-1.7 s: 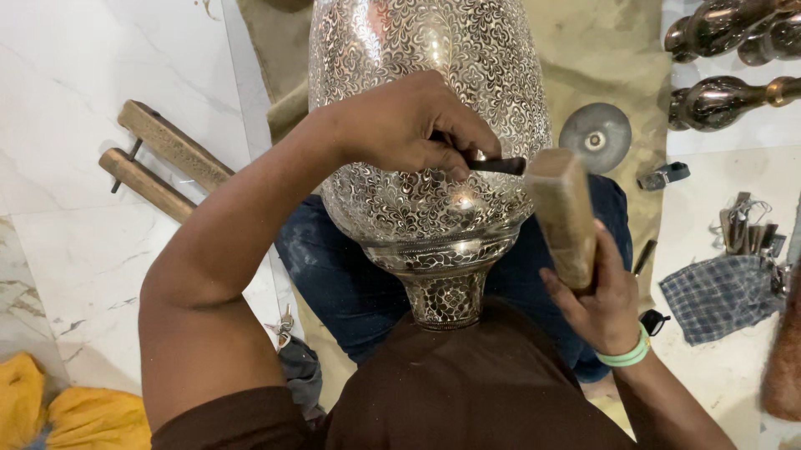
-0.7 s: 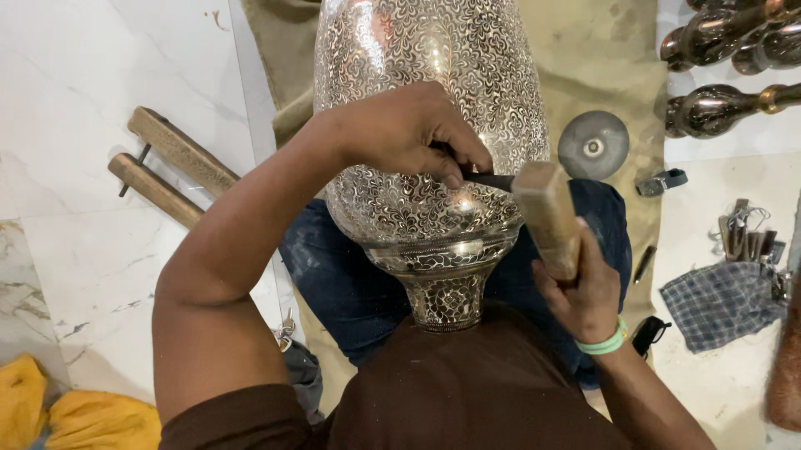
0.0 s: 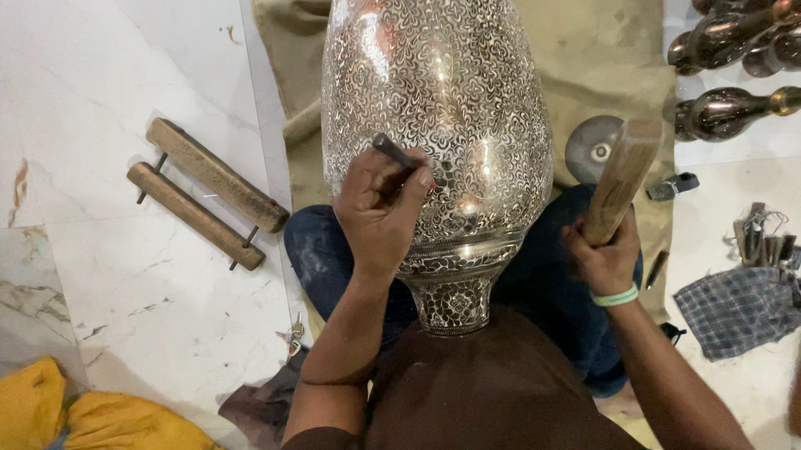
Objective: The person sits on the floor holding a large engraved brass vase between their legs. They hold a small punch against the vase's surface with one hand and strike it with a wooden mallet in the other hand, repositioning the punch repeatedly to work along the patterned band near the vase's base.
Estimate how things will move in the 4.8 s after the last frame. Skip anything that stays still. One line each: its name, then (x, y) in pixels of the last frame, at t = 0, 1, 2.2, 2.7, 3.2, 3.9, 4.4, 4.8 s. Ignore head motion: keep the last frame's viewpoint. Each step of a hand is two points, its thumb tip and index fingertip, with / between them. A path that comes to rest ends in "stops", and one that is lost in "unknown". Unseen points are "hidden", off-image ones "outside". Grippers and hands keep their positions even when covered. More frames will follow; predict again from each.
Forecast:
small dark metal punch: (404, 159) (415, 154) (416, 152) (415, 147) (416, 146) (403, 143) (401, 157) (416, 152)
wooden stick mallet: (617, 190) (490, 62) (537, 82) (550, 77) (554, 80) (511, 46) (527, 68) (554, 8)
left hand: (425, 173)/(411, 156) (434, 161)/(403, 133) (434, 159)/(408, 136) (430, 159)/(408, 134) (432, 157)/(404, 130) (425, 155)/(394, 134) (424, 163)/(399, 150) (435, 166)/(407, 139)
right hand: (561, 223)/(592, 200) (594, 95)/(532, 23) (605, 122)/(559, 36) (632, 114)/(572, 30) (635, 111)/(573, 33) (615, 79)/outside (621, 85)/(541, 5) (566, 96)/(555, 36)

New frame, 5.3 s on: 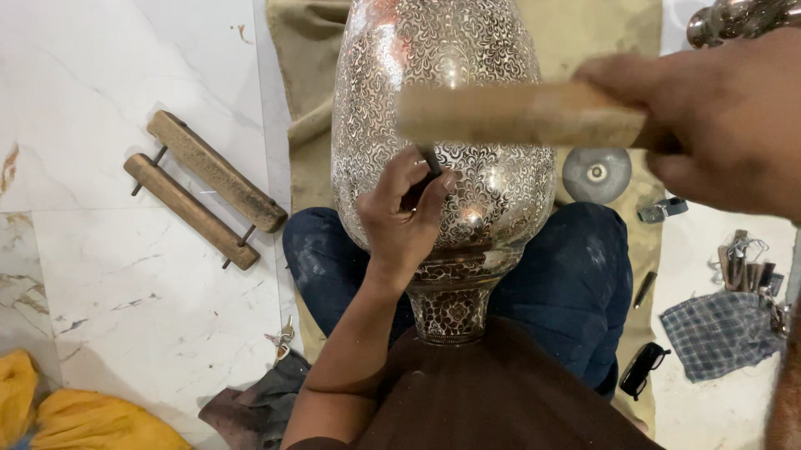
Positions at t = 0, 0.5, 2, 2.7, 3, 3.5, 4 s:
small dark metal punch: (433, 164) (434, 161) (431, 156) (438, 151) (462, 155) (469, 152) (467, 148)
wooden stick mallet: (561, 116) (556, 96) (590, 87) (620, 82) (610, 84) (605, 77) (575, 94)
left hand: (451, 175)/(426, 147) (450, 177)/(430, 153) (445, 172)/(427, 143) (458, 174)/(439, 139) (476, 172)/(456, 140) (483, 173)/(462, 136) (481, 171)/(456, 134)
right hand: (649, 142)/(588, 65) (646, 147)/(582, 82) (646, 127)/(595, 46) (619, 165)/(649, 80) (604, 165)/(637, 79) (597, 153)/(586, 67) (634, 154)/(607, 70)

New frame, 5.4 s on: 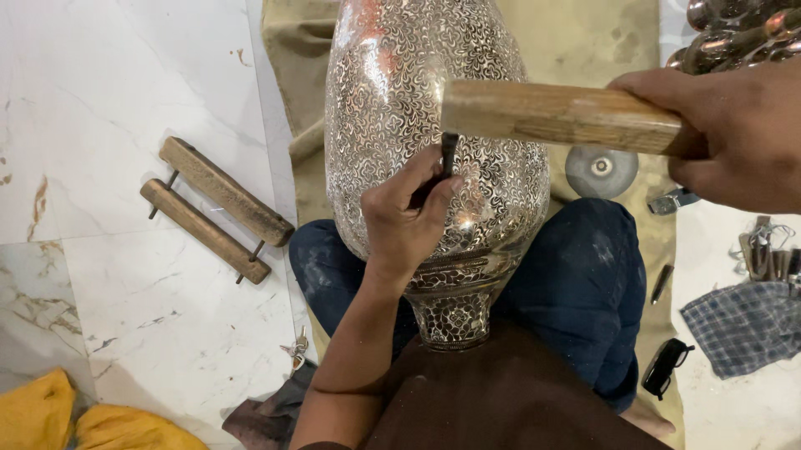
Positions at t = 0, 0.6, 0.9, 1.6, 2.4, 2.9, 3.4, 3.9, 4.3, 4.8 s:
small dark metal punch: (448, 157) (451, 159) (443, 163) (476, 157) (496, 196) (416, 155) stops
wooden stick mallet: (598, 119) (602, 97) (627, 45) (616, 200) (672, 288) (599, 189) (516, 87) (464, 75) (489, 100) (462, 73)
left hand: (459, 176)/(442, 144) (460, 178)/(446, 147) (457, 180)/(436, 150) (465, 190)/(472, 150) (472, 209)/(500, 190) (433, 169)/(414, 141) (439, 162)/(408, 139) (437, 164)/(406, 139) (439, 164)/(410, 140) (439, 165)/(412, 142)
right hand: (664, 162)/(614, 79) (676, 167)/(622, 87) (662, 145)/(647, 42) (569, 253)/(602, 220) (561, 269)/(626, 240) (560, 239)/(592, 202) (563, 120)/(529, 49) (552, 114)/(485, 55) (554, 109)/(489, 36) (561, 111)/(496, 53)

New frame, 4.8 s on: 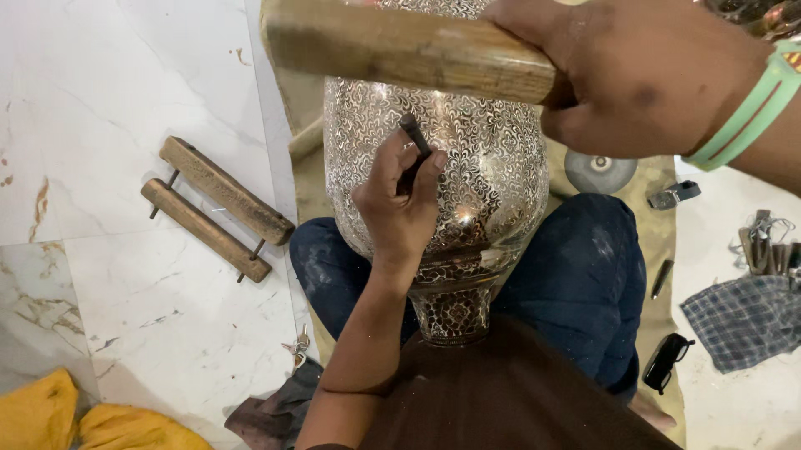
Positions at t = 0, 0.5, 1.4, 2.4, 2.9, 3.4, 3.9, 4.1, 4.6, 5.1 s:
small dark metal punch: (418, 139) (421, 137) (422, 134) (412, 138) (434, 213) (453, 212) hidden hidden hidden hidden
wooden stick mallet: (463, 56) (523, 65) (547, 56) (530, 61) (628, 179) (607, 176) (496, 190) (497, 201) (536, 209) (542, 204)
left hand: (440, 154)/(412, 130) (440, 153)/(414, 129) (438, 153)/(418, 128) (432, 153)/(406, 148) (455, 223)/(433, 206) (470, 215)/(447, 210) (466, 218)/(448, 207) (464, 215)/(446, 210) (460, 213)/(448, 204) (457, 217)/(450, 211)
right hand: (566, 94)/(498, 35) (622, 93)/(555, 32) (642, 111)/(577, 36) (608, 72)/(525, 15) (574, 220)/(612, 192) (612, 227)/(655, 184) (617, 206)/(572, 148) (615, 206)/(563, 156) (627, 231)/(568, 154) (636, 247)/(585, 158)

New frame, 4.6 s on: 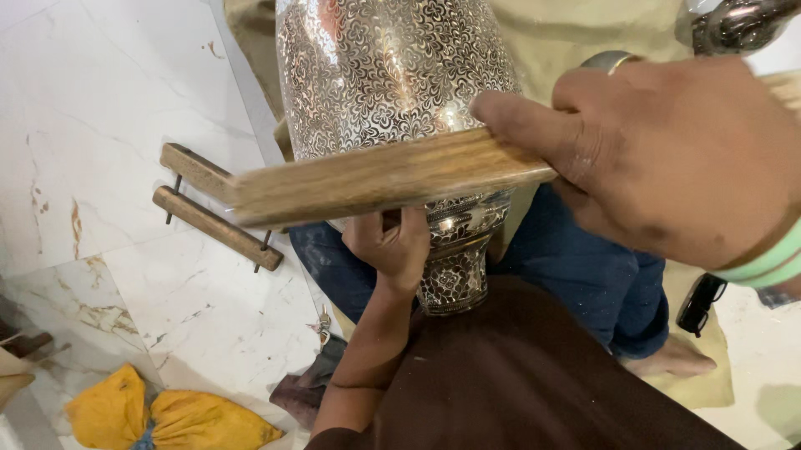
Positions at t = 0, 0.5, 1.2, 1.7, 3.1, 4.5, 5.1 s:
wooden stick mallet: (469, 162) (478, 156) (482, 160) (489, 166) (507, 160) (523, 171) (515, 184)
left hand: (410, 177)/(394, 170) (409, 182)/(399, 176) (410, 182)/(398, 174) (413, 185)/(399, 176) (442, 191)/(425, 186) (432, 190)/(421, 179) (437, 193)/(421, 173)
right hand: (573, 172)/(491, 95) (590, 187)/(511, 96) (587, 185)/(509, 104) (586, 193)/(522, 116) (602, 183)/(550, 117) (609, 196)/(562, 128) (574, 200)/(537, 131)

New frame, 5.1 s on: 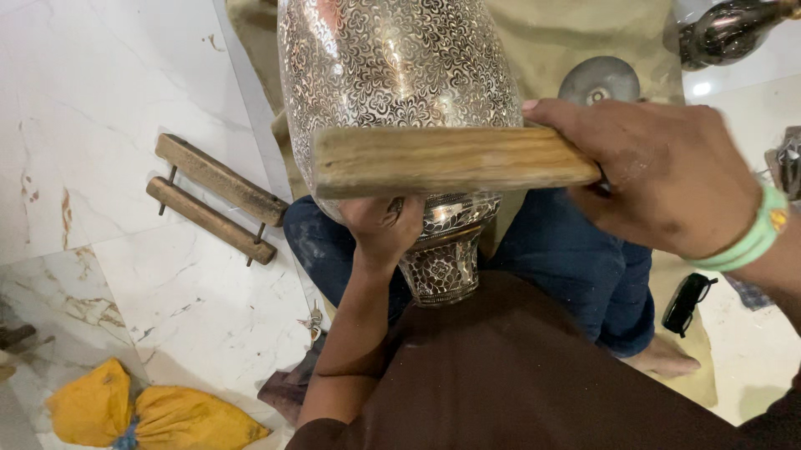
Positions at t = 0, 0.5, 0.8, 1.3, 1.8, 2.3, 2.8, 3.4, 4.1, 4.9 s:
small dark metal punch: hidden hidden (418, 169) (432, 175) (422, 182) (429, 183) (425, 185) hidden hidden (434, 184)
wooden stick mallet: (501, 159) (532, 159) (517, 102) (530, 151) (565, 151) (590, 173) (563, 195) (559, 195) (560, 195) (717, 156)
left hand: (426, 175)/(411, 153) (430, 178)/(417, 163) (433, 175)/(410, 176) (443, 184)/(427, 168) (441, 188)/(426, 177) (444, 189)/(425, 183) (440, 185)/(426, 170) (440, 186)/(429, 168) (445, 188)/(435, 171) (447, 191)/(430, 179)
right hand: (557, 176)/(521, 104) (593, 179)/(554, 108) (592, 179)/(574, 89) (599, 186)/(575, 116) (559, 209)/(592, 164) (590, 229)/(606, 158) (607, 236)/(596, 163) (608, 238)/(603, 165) (605, 245)/(597, 167) (603, 234)/(627, 163)

